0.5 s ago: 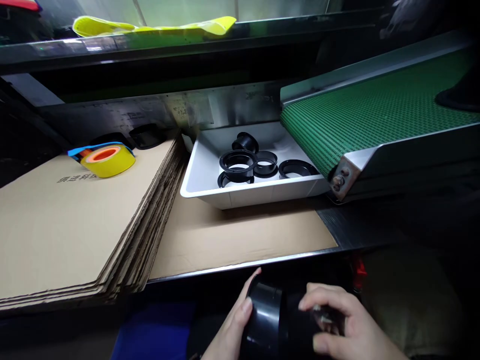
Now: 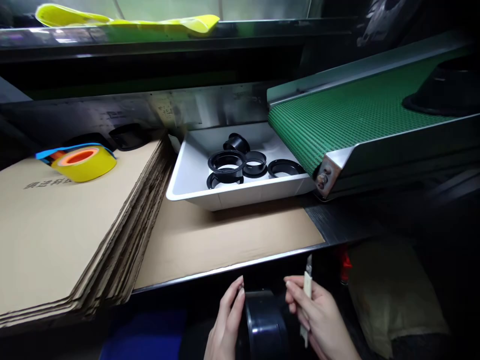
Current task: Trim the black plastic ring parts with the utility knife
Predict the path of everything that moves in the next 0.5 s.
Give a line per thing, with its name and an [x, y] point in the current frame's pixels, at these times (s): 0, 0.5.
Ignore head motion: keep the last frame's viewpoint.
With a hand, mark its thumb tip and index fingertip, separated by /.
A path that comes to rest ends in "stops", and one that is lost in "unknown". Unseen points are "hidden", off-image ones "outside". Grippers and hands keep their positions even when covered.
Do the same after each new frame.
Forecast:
cream-handled utility knife: [307, 298] [306, 317]
right hand: [288, 281]/[281, 285] [281, 310]/[266, 301]

